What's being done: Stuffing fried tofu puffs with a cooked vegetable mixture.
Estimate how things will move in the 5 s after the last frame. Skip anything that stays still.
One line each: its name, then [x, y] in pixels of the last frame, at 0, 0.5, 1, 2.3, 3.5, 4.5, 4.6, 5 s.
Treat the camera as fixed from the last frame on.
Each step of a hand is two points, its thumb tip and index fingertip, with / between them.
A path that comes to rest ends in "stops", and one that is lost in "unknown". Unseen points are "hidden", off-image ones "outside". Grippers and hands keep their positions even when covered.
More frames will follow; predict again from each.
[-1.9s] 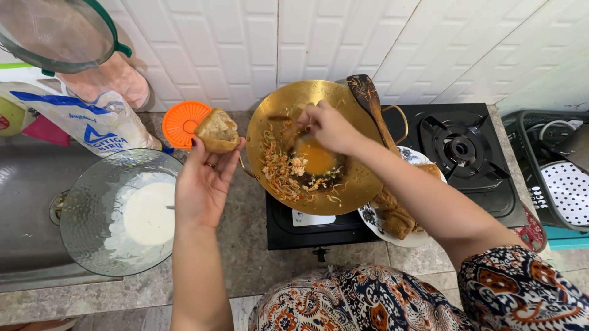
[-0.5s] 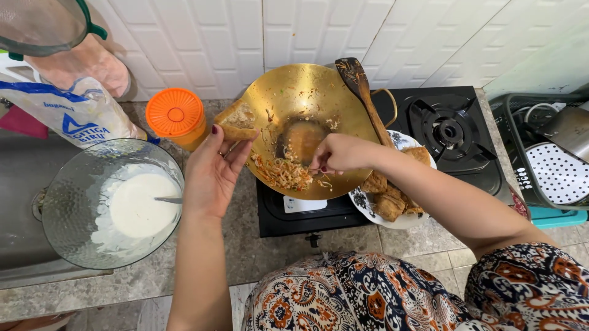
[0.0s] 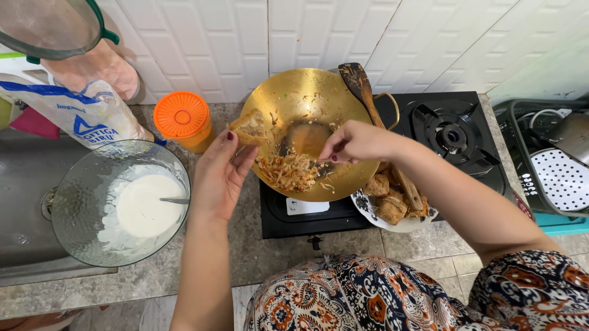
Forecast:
small copper spoon: [311, 162] [328, 123] [322, 121] [306, 175] [328, 116] [331, 126] stops
fried tofu puff: [248, 128] [294, 133] [304, 132] [266, 123] [303, 131] [294, 129] [298, 129] [293, 129]
shredded vegetable filling: [288, 171] [306, 176] [306, 176] [287, 172] [307, 170] stops
left hand: [227, 136]/[241, 125] [275, 138]/[286, 132] [286, 141]/[299, 131] [255, 139]/[251, 108] [288, 144]/[293, 122] [289, 146]/[280, 112] [292, 148]/[284, 113] [286, 147]/[279, 111]
right hand: [338, 161]/[323, 162] [364, 122]/[341, 119] [362, 137]/[334, 119] [331, 175]/[313, 173] [377, 133]/[347, 117] [370, 137]/[347, 130] [372, 135]/[347, 126] [380, 140]/[348, 123]

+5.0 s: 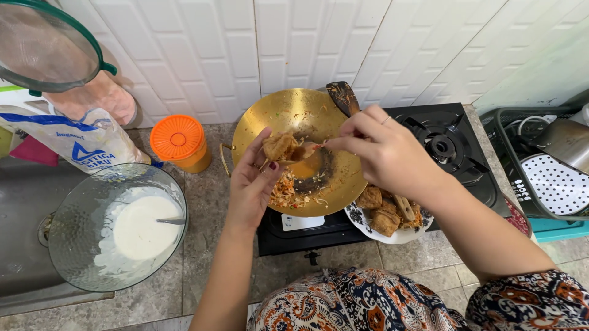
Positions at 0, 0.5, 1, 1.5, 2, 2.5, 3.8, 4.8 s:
small copper spoon: [316, 147] [324, 128] [324, 124] [310, 181] [306, 177] [316, 149] [311, 143] [330, 115]
fried tofu puff: [281, 147] [281, 148] [270, 147] [255, 142] [253, 142] [253, 143] [285, 149] [294, 147]
left hand: [275, 165]/[267, 131] [272, 164]/[264, 129] [263, 163]/[256, 130] [248, 161]/[237, 126] [246, 162]/[234, 125] [246, 161]/[237, 130] [276, 165]/[269, 135] [287, 166]/[278, 129]
right hand: [363, 155]/[331, 141] [374, 139]/[343, 128] [362, 145]/[340, 125] [326, 173]/[313, 175] [328, 173]/[309, 173] [338, 150]/[326, 148] [352, 152]/[324, 137] [319, 158]/[315, 141]

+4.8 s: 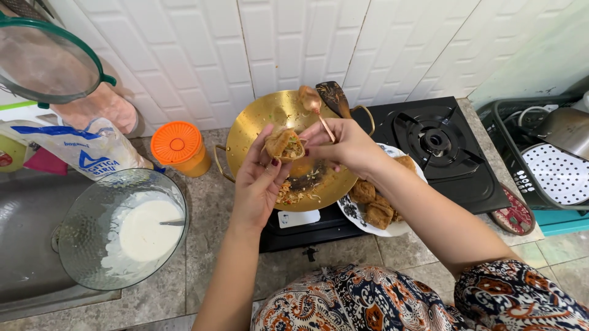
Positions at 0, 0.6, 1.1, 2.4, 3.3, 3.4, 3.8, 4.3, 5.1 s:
small copper spoon: [318, 112] [305, 125] [351, 109] [449, 140] [477, 151] [472, 148] [446, 147] [363, 137] [283, 145]
fried tofu puff: [284, 144] [295, 148] [328, 140] hidden hidden hidden hidden hidden hidden
fried tofu puff: hidden hidden hidden [392, 179] [408, 208] [411, 210] [410, 213] [355, 176] [235, 167]
white floral plate of tofu puffs: [381, 190] [381, 190] [381, 190] [381, 190] [407, 190] stops
left hand: [277, 162]/[268, 128] [283, 166]/[281, 134] [335, 155]/[318, 120] [385, 240]/[392, 235] [416, 218]/[398, 197] [418, 219]/[400, 201] [413, 226]/[402, 209] [369, 196]/[344, 157] [247, 181]/[220, 151]
right hand: [309, 155]/[305, 138] [319, 148]/[310, 142] [344, 141]/[343, 130] [443, 164]/[438, 155] [468, 177]/[468, 164] [467, 173]/[467, 161] [450, 175]/[443, 166] [364, 176]/[365, 170] [295, 138]/[292, 143]

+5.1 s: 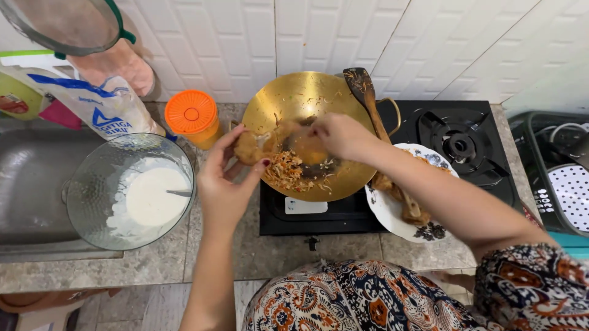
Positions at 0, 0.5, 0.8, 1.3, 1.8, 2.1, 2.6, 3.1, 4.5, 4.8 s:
small copper spoon: [302, 131] [298, 145] [308, 174] [296, 171] [317, 125] [329, 128] [312, 129] [318, 120] [306, 150] [298, 151]
fried tofu puff: [253, 147] [246, 144] [246, 141] [245, 143] [274, 136] [293, 135] [299, 142] [298, 139] [289, 115] [283, 112]
left hand: [263, 163]/[241, 129] [257, 162]/[233, 126] [257, 158]/[235, 122] [258, 160]/[235, 126] [286, 152]/[268, 113] [304, 150]/[288, 121] [315, 153]/[294, 127] [310, 153]/[291, 125] [297, 130]/[278, 99] [288, 126]/[273, 99]
right hand: [315, 126]/[311, 130] [329, 152]/[315, 150] [337, 177]/[322, 174] [314, 175]/[309, 174] [353, 131]/[337, 130] [358, 127]/[344, 127] [338, 143]/[332, 134] [360, 120]/[332, 112] [330, 156]/[315, 148] [317, 153]/[293, 143]

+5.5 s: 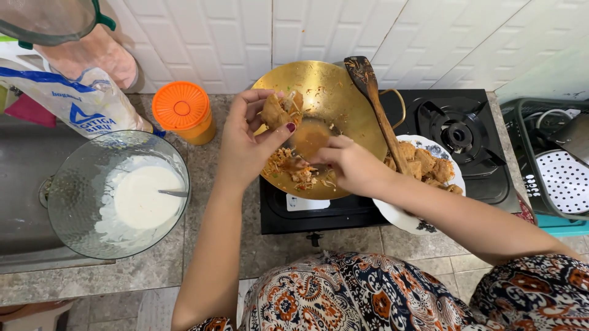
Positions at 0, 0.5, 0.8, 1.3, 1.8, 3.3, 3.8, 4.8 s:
small copper spoon: [306, 165] [302, 150] [295, 135] [317, 164] [324, 157] [306, 118] [330, 109] [335, 122]
fried tofu puff: [281, 110] [277, 111] [276, 114] [277, 114] [279, 122] [297, 127] [306, 129] [306, 126]
shredded vegetable filling: [290, 167] [293, 168] [293, 168] [305, 177] [309, 171] [312, 176] stops
left hand: [290, 128]/[272, 94] [283, 126]/[264, 97] [280, 132]/[268, 99] [274, 129]/[270, 101] [286, 145]/[274, 105] [311, 142]/[291, 112] [314, 149]/[302, 114] [311, 148]/[297, 111]
right hand: [340, 172]/[312, 164] [323, 153]/[312, 148] [325, 137]/[307, 133] [339, 156]/[327, 167] [349, 148]/[331, 154] [335, 114]/[341, 112] [378, 104]/[350, 102] [384, 112]/[359, 115]

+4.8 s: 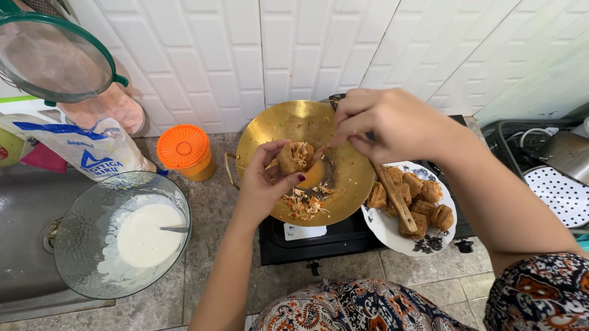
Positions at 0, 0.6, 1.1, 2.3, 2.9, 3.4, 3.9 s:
small copper spoon: [318, 153] [314, 143] [311, 144] [315, 140] [321, 156] [306, 124] [290, 168]
fried tofu puff: [295, 157] [292, 159] [296, 159] [291, 156] [268, 155] [262, 153] [254, 153]
left hand: [301, 177]/[287, 145] [303, 180]/[289, 147] [304, 178]/[292, 144] [299, 175]/[284, 144] [279, 172]/[259, 143] [273, 170]/[253, 141] [267, 171]/[244, 141]
right hand: [361, 141]/[339, 145] [359, 136]/[336, 138] [354, 142]/[330, 141] [355, 139]/[331, 140] [343, 173]/[331, 160] [328, 149]/[316, 126] [313, 165]/[292, 163]

